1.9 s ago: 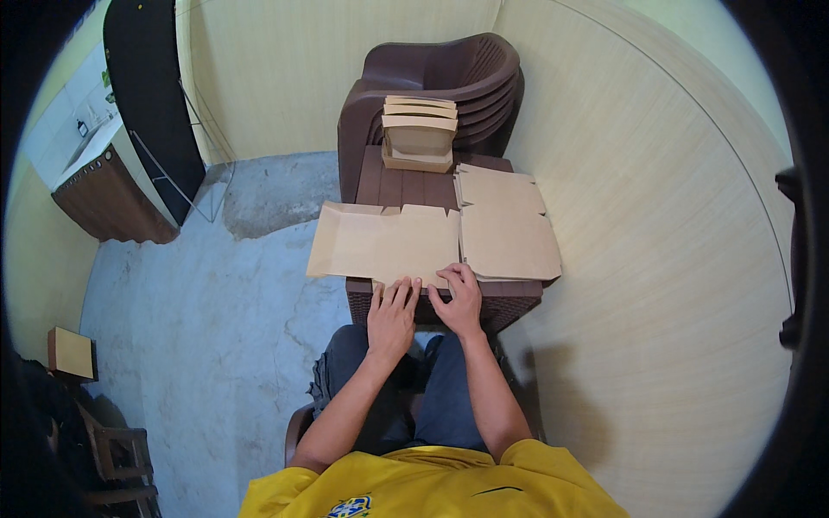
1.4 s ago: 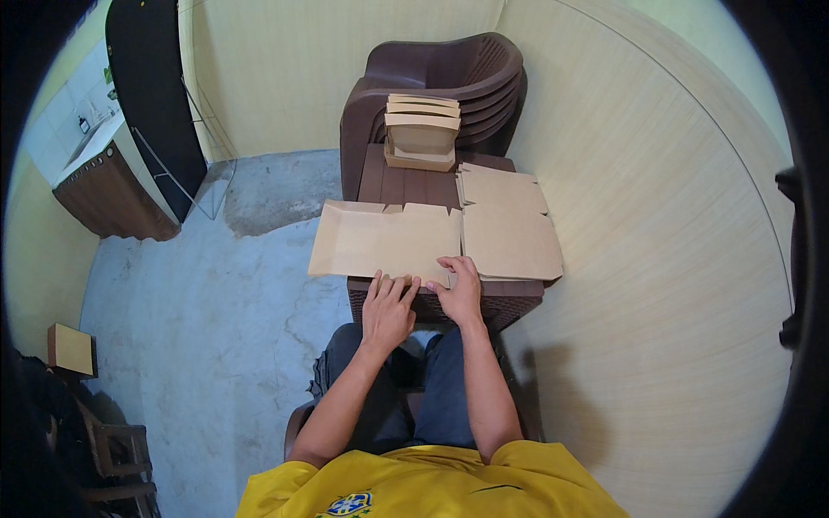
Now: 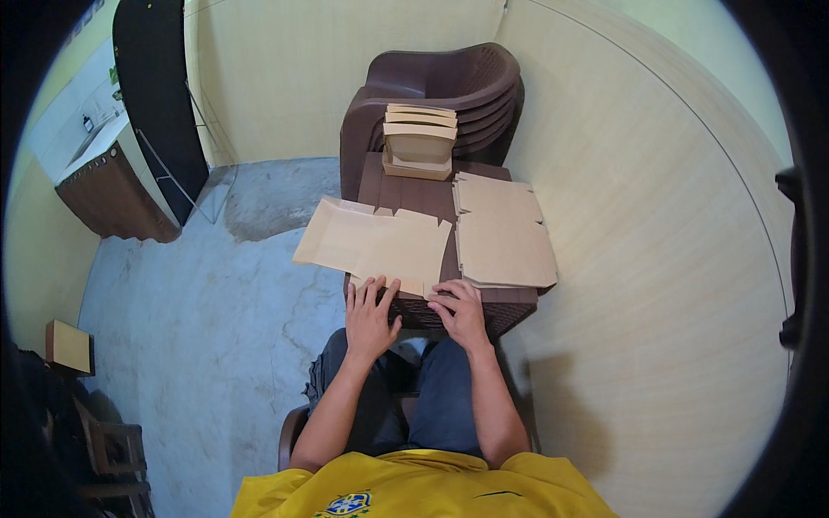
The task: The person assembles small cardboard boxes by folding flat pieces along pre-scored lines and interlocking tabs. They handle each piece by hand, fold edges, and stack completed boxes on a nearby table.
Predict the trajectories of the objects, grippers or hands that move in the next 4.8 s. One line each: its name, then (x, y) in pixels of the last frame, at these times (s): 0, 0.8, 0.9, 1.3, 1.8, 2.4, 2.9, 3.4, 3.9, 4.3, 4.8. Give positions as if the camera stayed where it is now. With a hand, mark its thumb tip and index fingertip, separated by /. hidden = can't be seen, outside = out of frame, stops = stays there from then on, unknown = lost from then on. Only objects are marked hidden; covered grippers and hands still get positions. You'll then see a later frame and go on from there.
brown cardboard box blank: (376, 245) (371, 244) (371, 244) (369, 245) (374, 242) (353, 271) (356, 273) (358, 265) (360, 261) (373, 247) (388, 240)
left hand: (398, 319)/(396, 280) (422, 323)/(419, 282) (421, 322)/(419, 281) (417, 321)/(418, 281) (417, 309)/(398, 291) (394, 336)/(382, 324) (404, 337)/(389, 323) (402, 328)/(386, 314) (396, 327)/(380, 311) (382, 316)/(371, 295) (359, 305)/(365, 286)
right hand: (431, 306)/(432, 296) (427, 289)/(434, 279) (427, 289)/(434, 280) (432, 288)/(437, 276) (446, 286)/(446, 268) (430, 277)/(439, 265) (435, 276)/(438, 265) (428, 298)/(427, 274) (436, 298)/(444, 260) (442, 299)/(450, 261) (447, 288)/(452, 266)

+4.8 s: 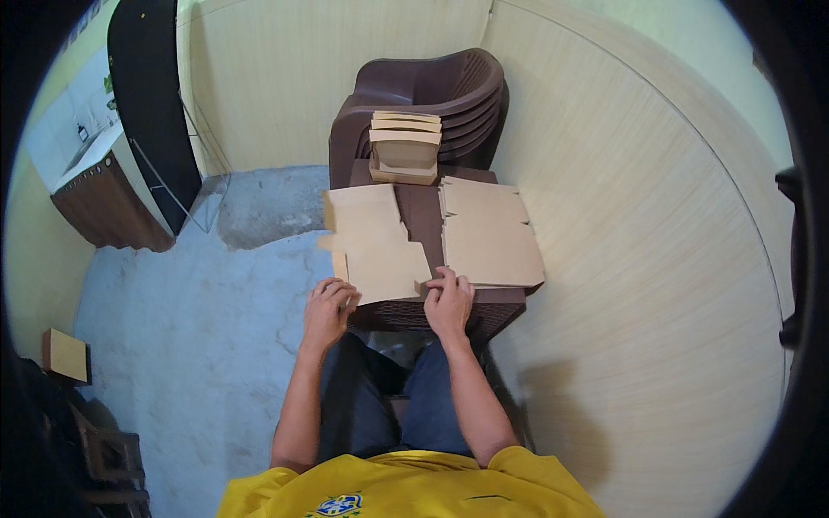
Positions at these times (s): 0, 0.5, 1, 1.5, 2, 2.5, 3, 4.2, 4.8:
left hand: (349, 308)/(354, 290) (407, 326)/(396, 293) (397, 305)/(390, 303) (389, 305)/(394, 293) (390, 302)/(391, 295) (398, 310)/(395, 289) (397, 326)/(395, 301) (396, 322)/(402, 286) (397, 319)/(402, 284)
right hand: (435, 290)/(439, 268) (424, 303)/(424, 283) (413, 297)/(419, 279) (408, 279)/(406, 265) (406, 282)/(422, 285) (410, 268)/(424, 279) (402, 277)/(419, 286) (404, 299)/(426, 300) (404, 265)/(417, 273)

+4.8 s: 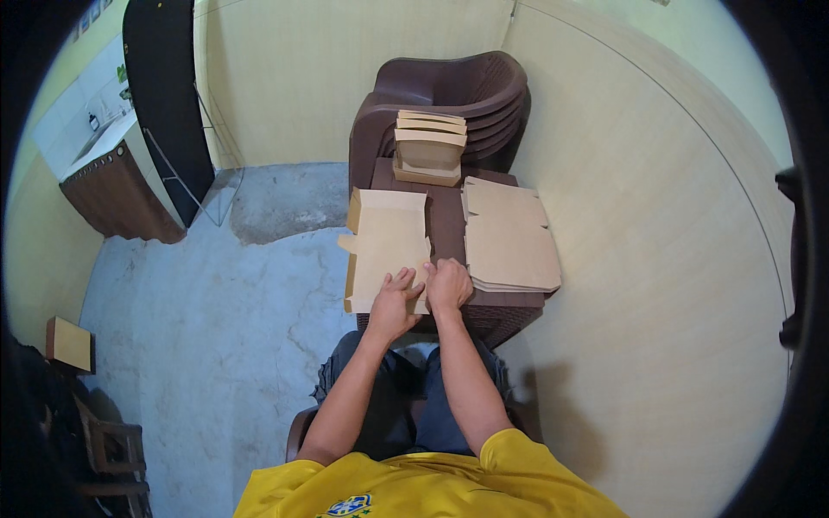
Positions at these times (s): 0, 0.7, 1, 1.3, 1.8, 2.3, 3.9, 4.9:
left hand: (417, 319)/(423, 284) (375, 310)/(385, 273) (327, 295)/(342, 257) (349, 290)/(355, 264) (343, 302)/(353, 286) (362, 285)/(359, 276) (366, 268)/(347, 260) (382, 265)/(371, 245)
right hand: (426, 265)/(438, 273) (446, 292)/(422, 255) (445, 300)/(422, 279) (444, 309)/(432, 279) (442, 299)/(434, 280) (445, 290)/(433, 274) (425, 259)/(448, 256) (428, 269)/(418, 252)

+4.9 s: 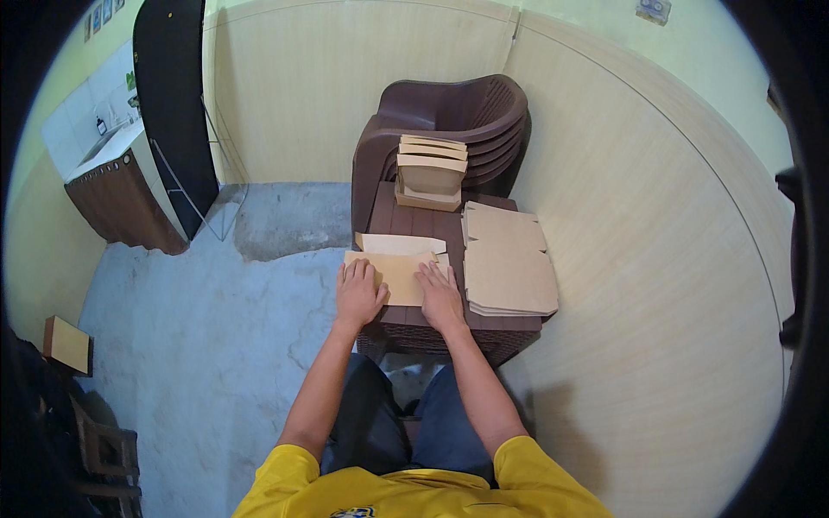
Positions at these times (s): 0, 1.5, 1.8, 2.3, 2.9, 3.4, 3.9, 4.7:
brown cardboard box blank: (399, 275) (389, 282) (388, 282) (380, 273) (392, 279) stops
left hand: (382, 288)/(372, 268) (397, 301)/(387, 270) (376, 308)/(369, 279) (391, 335)/(384, 307) (418, 314)/(412, 283) stops
right hand: (428, 293)/(418, 275) (402, 310)/(406, 286) (407, 306)/(406, 287) (417, 286)/(409, 281) (416, 305)/(425, 282) (409, 312)/(439, 282) (399, 263)/(431, 246) (411, 315)/(437, 294)

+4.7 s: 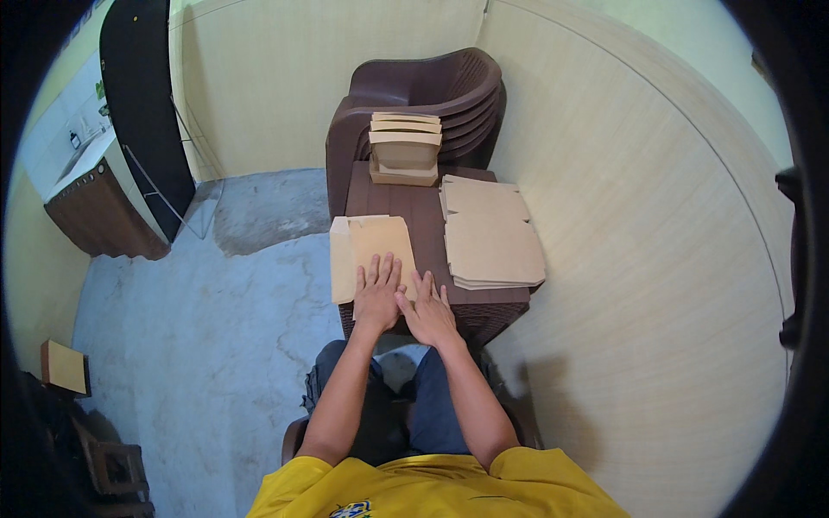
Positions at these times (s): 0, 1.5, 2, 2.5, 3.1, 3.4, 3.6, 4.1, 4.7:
brown cardboard box blank: (374, 262) (370, 259) (369, 258) (369, 263) (367, 269) (385, 278) (385, 280) (388, 279) (391, 283)
right hand: (394, 295)/(420, 271) (347, 279)/(390, 232) (422, 259)/(419, 239) (414, 263)/(420, 248) (370, 286)/(370, 261) (375, 284)/(374, 265) (399, 260)/(393, 254) (377, 271)/(370, 263) (399, 264)/(424, 235)

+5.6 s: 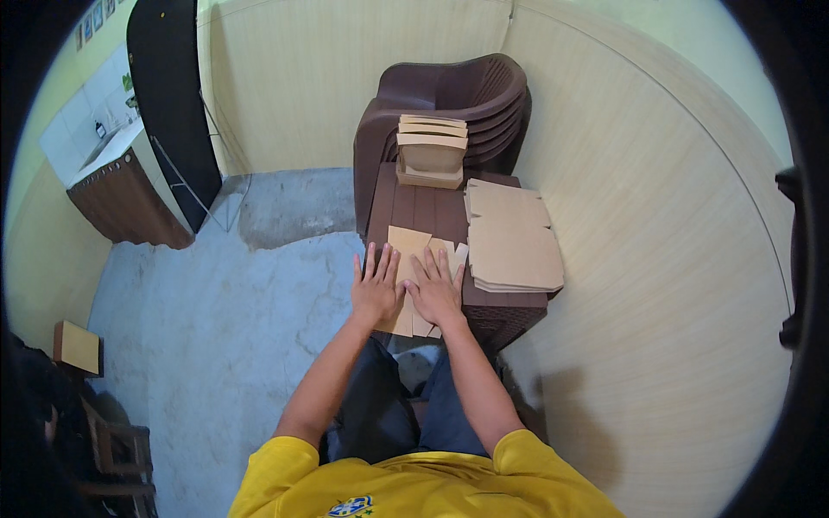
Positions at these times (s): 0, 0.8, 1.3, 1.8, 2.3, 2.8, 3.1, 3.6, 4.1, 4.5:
brown cardboard box blank: (411, 284) (409, 282) (412, 280) (413, 274) (380, 272) (377, 271) (371, 269) (381, 263) (381, 254) (382, 253)
left hand: (404, 283)/(393, 251) (385, 294)/(395, 260) (399, 316)/(404, 266) (365, 298)/(365, 287) (339, 306)/(333, 302) (384, 322)/(380, 319) (393, 341)/(378, 328) (355, 324)/(328, 303) (362, 308)/(339, 284) (412, 306)/(412, 288)

